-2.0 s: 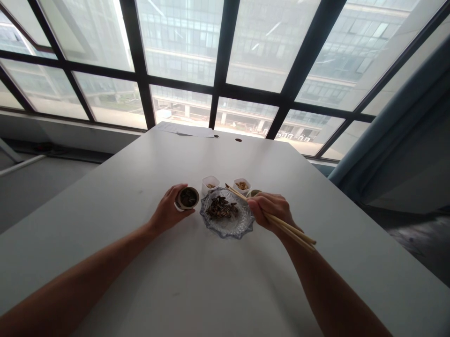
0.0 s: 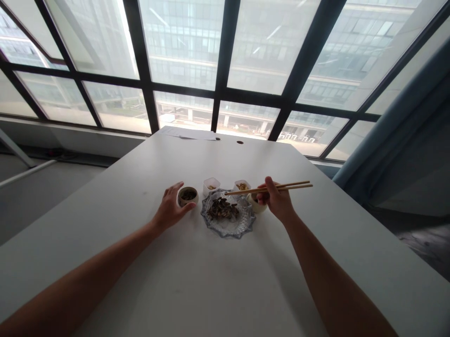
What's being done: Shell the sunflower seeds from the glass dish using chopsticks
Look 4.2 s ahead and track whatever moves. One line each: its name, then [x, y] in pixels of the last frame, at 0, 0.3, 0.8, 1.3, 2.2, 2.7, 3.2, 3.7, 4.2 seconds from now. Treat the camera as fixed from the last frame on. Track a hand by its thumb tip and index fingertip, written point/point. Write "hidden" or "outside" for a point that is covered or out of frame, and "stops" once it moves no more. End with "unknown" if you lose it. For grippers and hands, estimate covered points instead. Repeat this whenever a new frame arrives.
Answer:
pair of wooden chopsticks: [270, 189] [295, 185] [307, 187] [302, 185] [308, 181] [262, 198] [262, 198] [268, 192] [287, 190]
left hand: [194, 202]/[185, 184] [213, 204]/[209, 187] [258, 211]/[257, 185] [260, 213]/[266, 188] [241, 194]/[244, 181] [190, 197]/[186, 185] stops
right hand: [265, 177]/[258, 188] [273, 179]/[274, 191] [286, 180]/[289, 193] [283, 178]/[287, 192] [293, 169]/[283, 185] [246, 194]/[253, 206] [244, 195]/[251, 207] [256, 183]/[255, 195] [267, 182]/[270, 194]

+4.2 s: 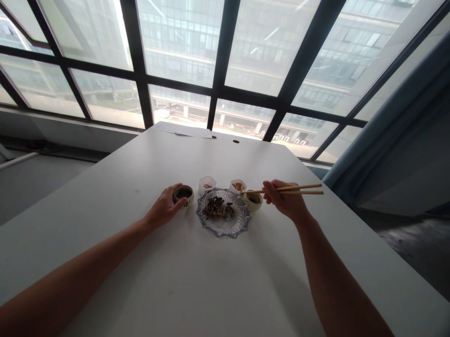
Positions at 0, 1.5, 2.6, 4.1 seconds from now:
pair of wooden chopsticks: [283, 190] [263, 192] [254, 189] [252, 193]
left hand: [186, 198]/[183, 185] [188, 201]/[181, 183] [190, 207]/[185, 186] [189, 204]/[183, 185]
right hand: [264, 182]/[266, 194] [252, 183]/[251, 197] [239, 177]/[236, 191] [240, 184]/[238, 196]

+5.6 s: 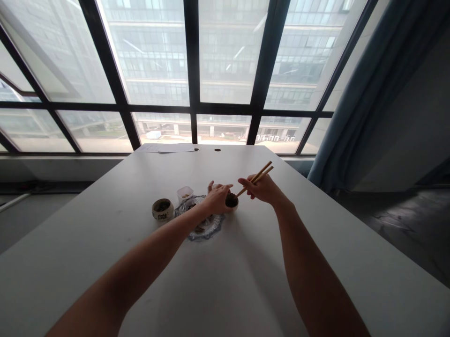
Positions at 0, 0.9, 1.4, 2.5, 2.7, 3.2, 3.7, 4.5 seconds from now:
pair of wooden chopsticks: [255, 180] [215, 199] [214, 201] [247, 185] [249, 182] [225, 197] [229, 191] [199, 203]
pale yellow ceramic cup: [231, 202] [218, 200] [210, 198] stops
left hand: [232, 210]/[234, 186] [169, 204]/[164, 193] [171, 210]/[164, 195] [170, 212]/[164, 197] [170, 212]/[164, 197] [170, 212]/[164, 198] [172, 215]/[163, 197] [172, 217]/[165, 198]
right hand: [236, 179]/[247, 191] [199, 194]/[207, 205] [199, 196]/[206, 208] [230, 181]/[243, 195] [230, 177]/[240, 190] [209, 196]/[217, 207] [215, 183]/[221, 196] [180, 196]/[183, 207]

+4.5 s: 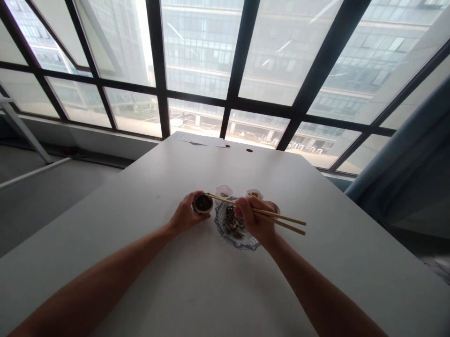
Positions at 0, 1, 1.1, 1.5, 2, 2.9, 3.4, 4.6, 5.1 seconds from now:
pair of wooden chopsticks: [257, 212] [276, 206] [274, 209] [280, 212] [279, 212] [321, 202] [313, 202] [278, 207] [284, 204]
right hand: [238, 199]/[235, 211] [255, 199]/[260, 213] [256, 201]/[261, 214] [259, 207]/[269, 222] [257, 209]/[266, 223] [297, 192]/[302, 210] [293, 191]/[299, 207] [260, 197]/[262, 209] [273, 189]/[266, 200]

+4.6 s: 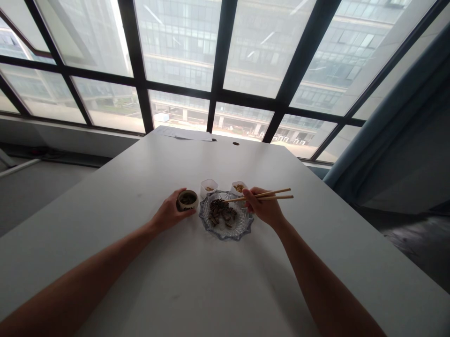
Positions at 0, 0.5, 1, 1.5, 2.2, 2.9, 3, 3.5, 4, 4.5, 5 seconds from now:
pair of wooden chopsticks: [260, 197] [264, 194] [249, 188] [257, 195] [262, 190] [318, 184] [318, 184] [310, 186] [296, 187] [294, 184] [266, 200]
left hand: [195, 209]/[187, 189] [196, 210]/[189, 189] [196, 211]/[190, 190] [196, 210]/[189, 190] [196, 210]/[189, 189] [259, 211]/[256, 185] [258, 210]/[257, 186] [256, 215]/[265, 189] [257, 210]/[260, 188] [257, 210]/[258, 189] [190, 188]/[187, 180]
right hand: [243, 189]/[245, 201] [253, 180]/[248, 191] [234, 177]/[232, 191] [241, 187]/[244, 201] [249, 181]/[249, 193] [298, 175]/[296, 189] [298, 176]/[297, 191] [291, 180]/[295, 194] [278, 181]/[285, 194] [280, 176]/[281, 190] [250, 195]/[258, 208]

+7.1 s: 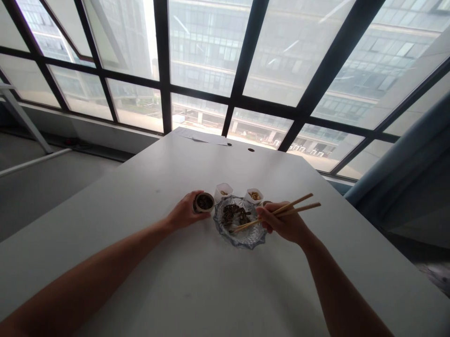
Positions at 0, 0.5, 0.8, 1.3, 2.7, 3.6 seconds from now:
pair of wooden chopsticks: [276, 214] [279, 205] [286, 202] [247, 207] [264, 208] [336, 199]
left hand: [209, 214]/[205, 193] [209, 214]/[204, 193] [209, 213]/[203, 193] [209, 214]/[205, 194] [208, 213]/[204, 193] [254, 214]/[251, 189]
right hand: [255, 208]/[263, 224] [267, 194]/[266, 207] [281, 190]/[275, 200] [232, 201]/[233, 210] [249, 199]/[252, 213] [313, 188]/[309, 202]

